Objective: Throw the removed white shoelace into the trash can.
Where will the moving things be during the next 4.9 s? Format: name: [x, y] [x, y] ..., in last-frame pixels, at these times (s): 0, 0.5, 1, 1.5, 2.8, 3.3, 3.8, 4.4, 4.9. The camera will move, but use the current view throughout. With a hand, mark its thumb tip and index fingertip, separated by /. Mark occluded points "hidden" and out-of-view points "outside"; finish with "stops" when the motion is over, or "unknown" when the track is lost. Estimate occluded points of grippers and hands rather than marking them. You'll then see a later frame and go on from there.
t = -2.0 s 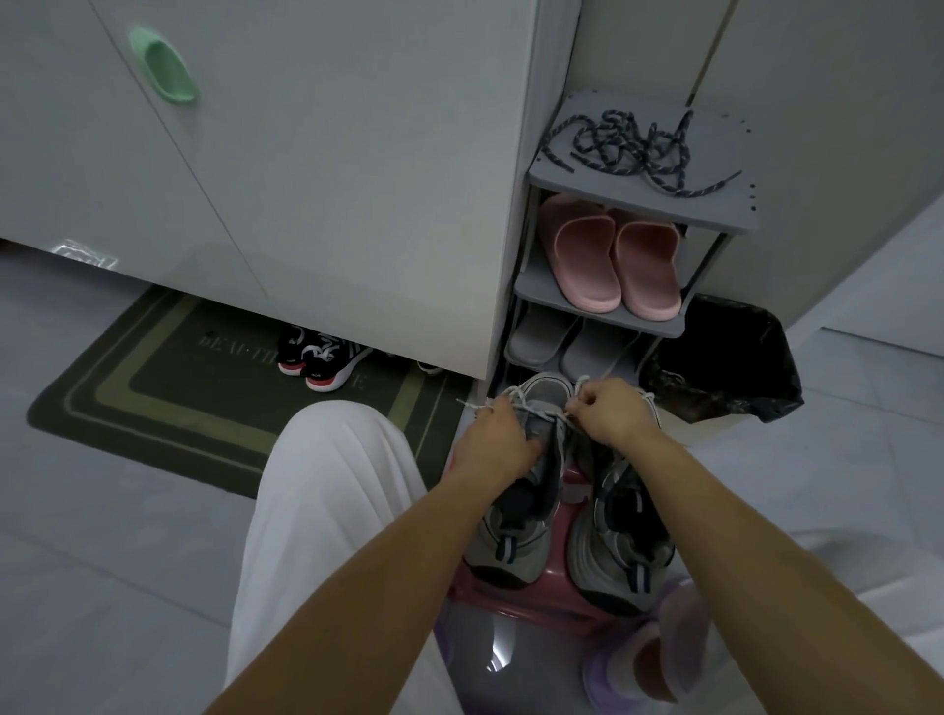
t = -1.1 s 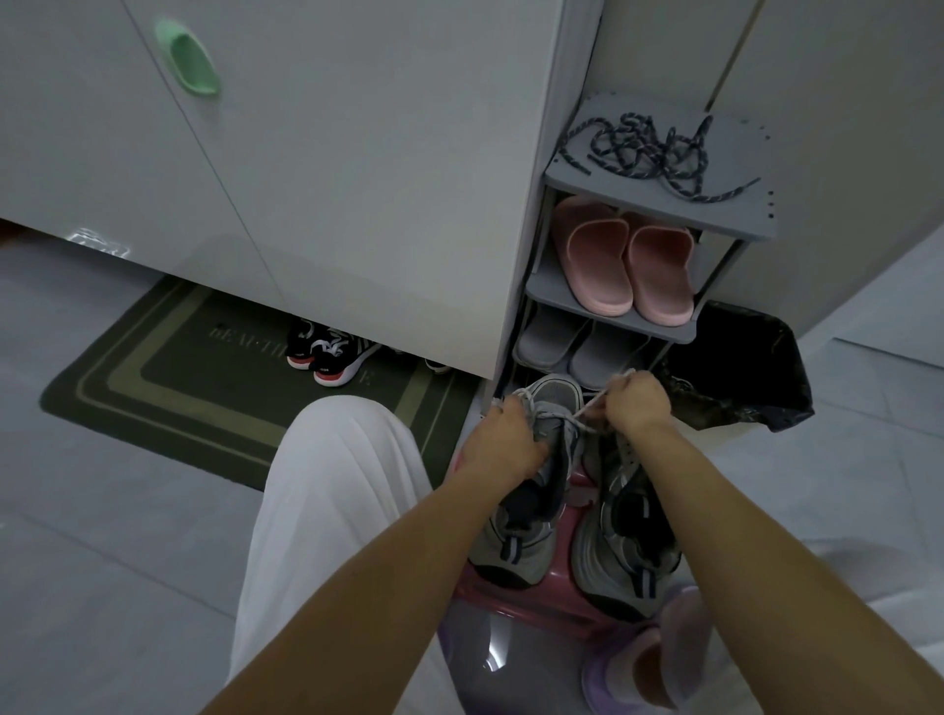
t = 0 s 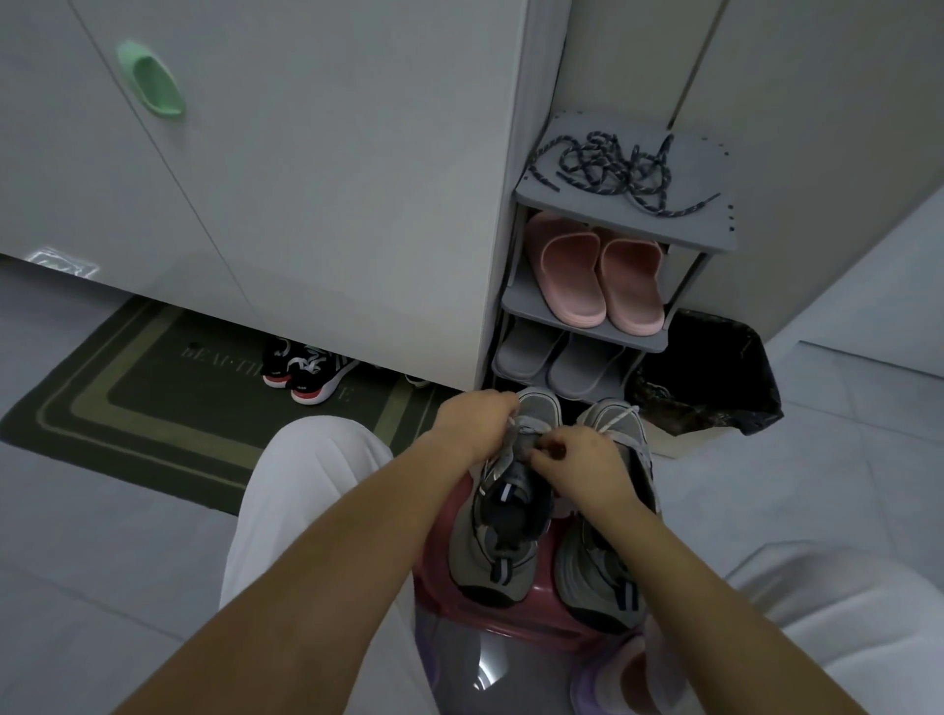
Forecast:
white shoelace: [518, 422] [505, 392] [538, 421] [502, 391] [503, 338] [506, 394] [513, 399] [510, 373] [505, 385]
left hand: [505, 418]/[510, 414] [478, 310]/[482, 318] [532, 420]/[518, 418] [485, 344]/[488, 354] [496, 329]/[488, 335] [518, 421]/[491, 392] [542, 462]/[511, 408] [523, 419]/[511, 418] [498, 393]/[495, 405]
right hand: [526, 450]/[539, 459] [517, 457]/[547, 482] [521, 457]/[550, 481] [522, 456]/[538, 482] [531, 428]/[542, 439] [512, 409]/[525, 420] [527, 384]/[526, 389] [526, 384]/[521, 384] [514, 452]/[527, 427]

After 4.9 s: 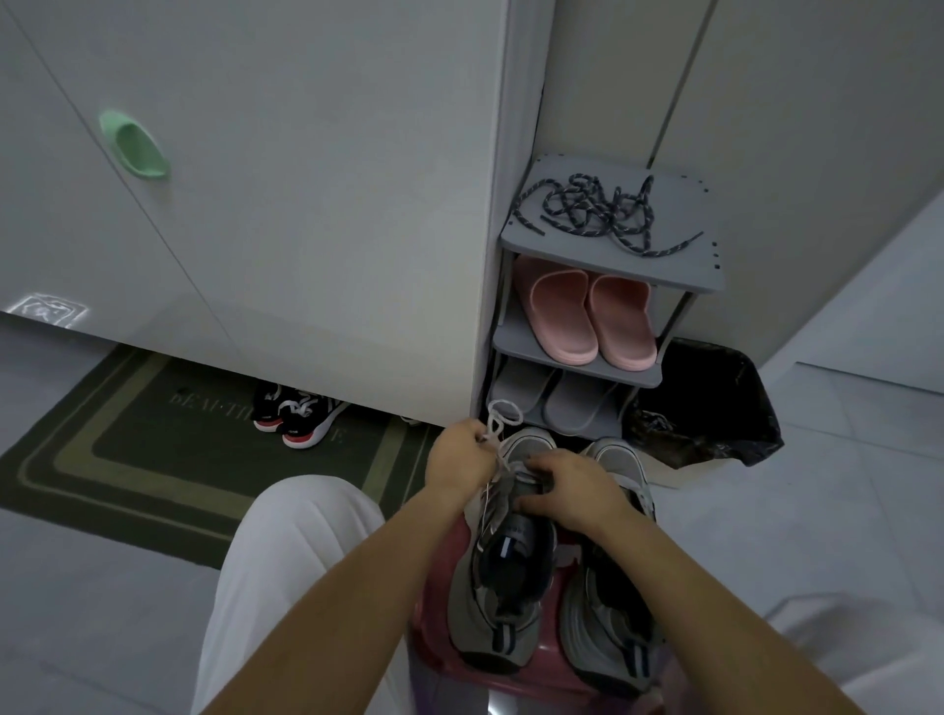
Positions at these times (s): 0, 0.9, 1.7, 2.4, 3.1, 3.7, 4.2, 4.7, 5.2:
white shoelace: [499, 431] [499, 445] [543, 402] [624, 267] [834, 431] [931, 415] outside [926, 425] [866, 414]
left hand: [492, 438]/[489, 453] [501, 453]/[492, 459] [529, 391]/[530, 392] [582, 203]/[592, 207] [710, 360]/[713, 357] [775, 345]/[783, 296] [616, 371]/[600, 386] [754, 386]/[742, 395] [578, 437]/[560, 419]
right hand: [511, 502]/[524, 473] [514, 492]/[519, 469] [503, 442]/[538, 389] [526, 405]/[527, 406] [708, 370]/[699, 318] [771, 344]/[774, 341] [847, 335]/[849, 341] [729, 414]/[732, 410] [782, 437]/[761, 427]

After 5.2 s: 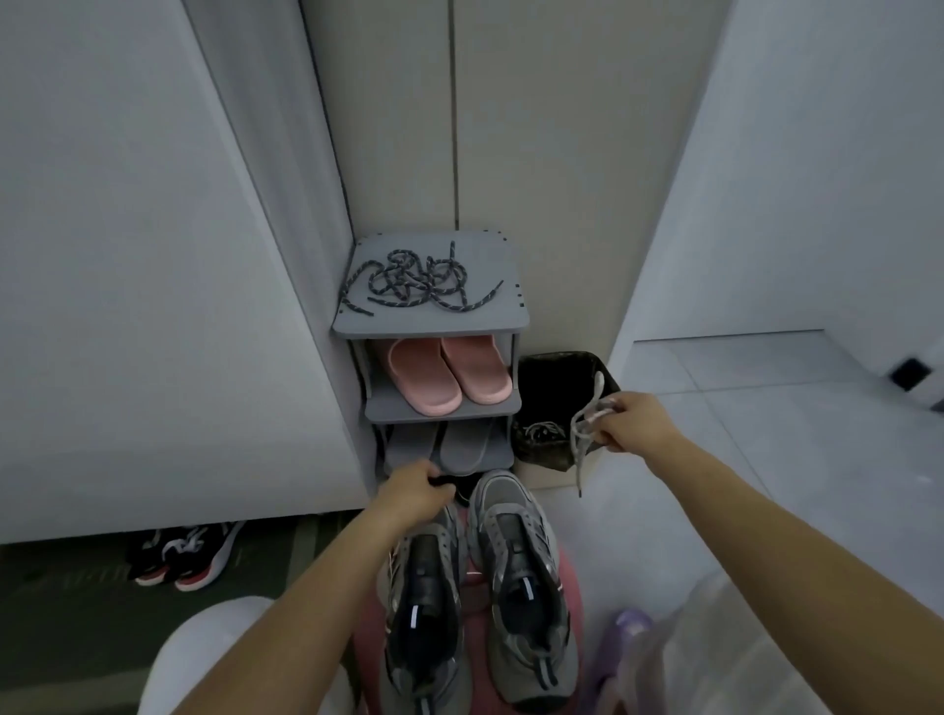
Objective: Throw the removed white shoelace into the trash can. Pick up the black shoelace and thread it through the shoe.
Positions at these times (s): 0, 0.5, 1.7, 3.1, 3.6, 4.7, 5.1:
white shoelace: [587, 425] [545, 417] stops
black speckled shoelace: [431, 280] [431, 280] [441, 179] [456, 158] [427, 137] [478, 166] [480, 264]
left hand: [453, 484]/[438, 471] [433, 515]/[420, 513] [419, 196]/[421, 217] [395, 169]/[395, 179] [404, 131]/[406, 137] [387, 142]/[393, 156] [316, 218]/[328, 232]
right hand: [606, 427]/[591, 424] [578, 344]/[596, 336] [476, 157]/[471, 164] [491, 177]/[493, 185] [443, 122]/[437, 131] [563, 182]/[555, 186] [595, 310]/[594, 319]

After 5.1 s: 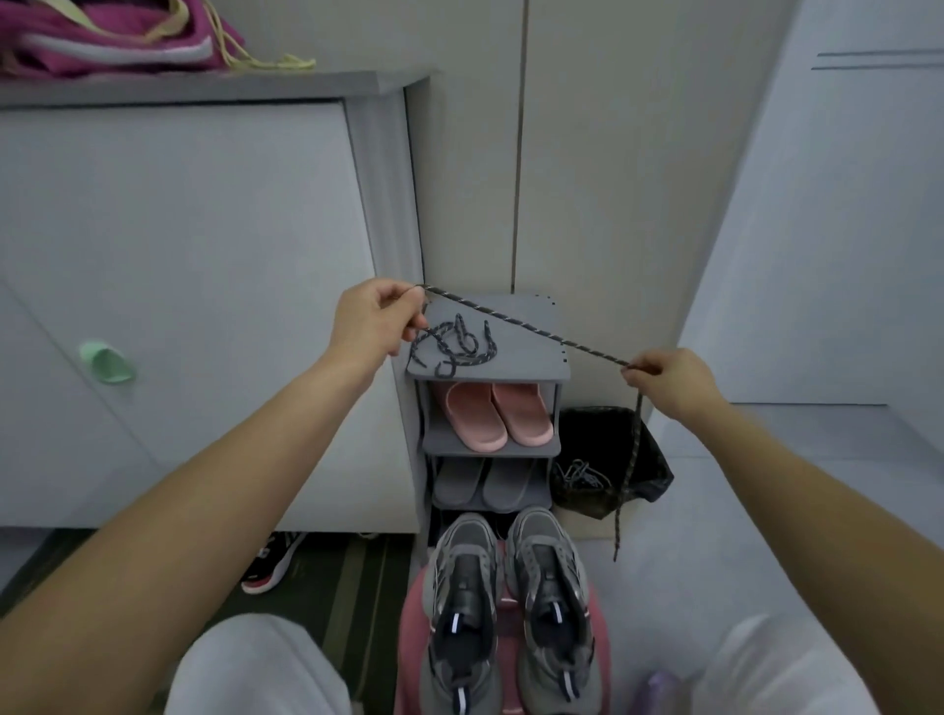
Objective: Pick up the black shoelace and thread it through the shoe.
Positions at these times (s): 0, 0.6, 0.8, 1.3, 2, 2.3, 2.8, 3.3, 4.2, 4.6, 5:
black speckled shoelace: [531, 327] [543, 479] [536, 514] [531, 492] [524, 483] [521, 526] [571, 527] [555, 545] [561, 540] [550, 549] [506, 551]
left hand: [417, 292]/[425, 302] [459, 429]/[456, 444] [508, 480]/[499, 488] [546, 482]/[540, 489] [491, 457]/[492, 473] [491, 514]/[498, 544] [523, 533]/[513, 508] [552, 552]/[551, 548] [547, 549]/[545, 554] [524, 536]/[521, 528] [448, 551]/[450, 563]
right hand: [626, 369]/[625, 376] [608, 448]/[607, 455] [572, 445]/[569, 452] [543, 507]/[549, 510] [579, 528]/[577, 531] [581, 539]/[583, 537] [567, 537]/[586, 546] [552, 548]/[577, 562] [552, 541]/[568, 557] [555, 566]/[571, 575] [554, 567]/[555, 564]

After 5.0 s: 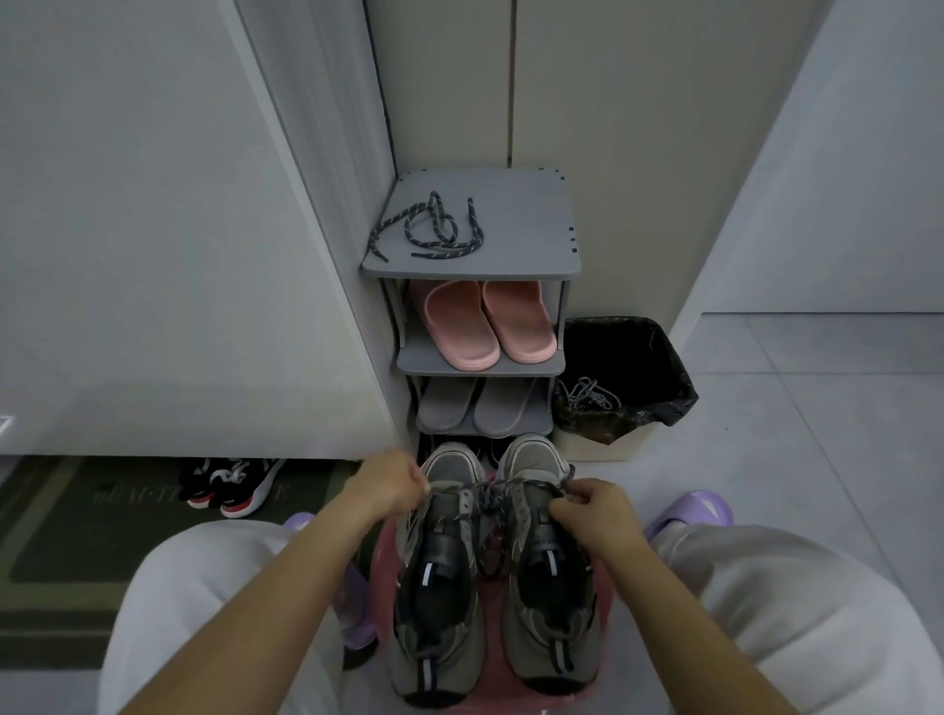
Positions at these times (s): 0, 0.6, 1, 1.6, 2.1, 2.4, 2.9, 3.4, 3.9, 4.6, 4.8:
black speckled shoelace: [493, 486] [551, 478] [551, 476] [535, 453] [522, 471] [535, 466] [498, 468] [523, 472] [530, 475] [484, 483] [519, 477]
left hand: [423, 487]/[424, 501] [538, 476]/[530, 476] [536, 470]/[513, 482] [535, 470]/[516, 474] [521, 465]/[512, 473] [529, 466]/[516, 479] [451, 441]/[442, 450] [504, 465]/[505, 461] [493, 463]/[499, 450] [427, 464]/[418, 480] [491, 460]/[497, 464]
right hand: [551, 506]/[552, 503] [547, 488]/[561, 483] [556, 453]/[568, 468] [532, 431]/[531, 433] [521, 484]/[514, 469] [537, 522]/[547, 462] [549, 516]/[552, 485] [545, 518]/[547, 490] [548, 516]/[549, 488] [547, 468]/[550, 487] [551, 476]/[553, 484]

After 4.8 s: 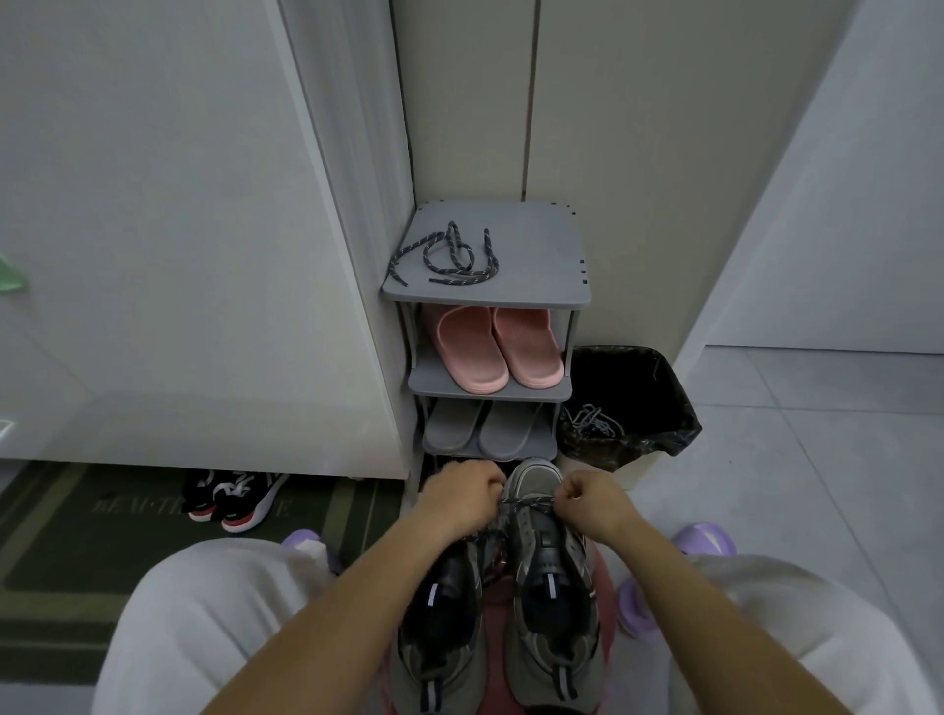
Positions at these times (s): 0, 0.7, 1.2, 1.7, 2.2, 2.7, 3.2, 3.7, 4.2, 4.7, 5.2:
black speckled shoelace: [525, 500] [513, 432] [491, 393] [512, 384] [485, 400] [483, 457] [501, 455] [502, 450] [504, 477] [495, 477] [514, 493]
left hand: [499, 482]/[504, 486] [505, 439]/[499, 444] [485, 406]/[484, 408] [476, 469]/[474, 479] [472, 396]/[471, 400] [487, 452]/[484, 464] [504, 465]/[502, 461] [509, 472]/[505, 481] [509, 487]/[512, 489] [508, 488]/[500, 494] [512, 490]/[510, 487]
right hand: [557, 500]/[559, 508] [520, 434]/[536, 442] [492, 379]/[498, 403] [549, 335]/[540, 351] [500, 433]/[510, 426] [495, 449]/[509, 467] [520, 464]/[523, 473] [558, 476]/[555, 484] [550, 488]/[551, 480] [520, 476]/[503, 464] [531, 499]/[529, 502]

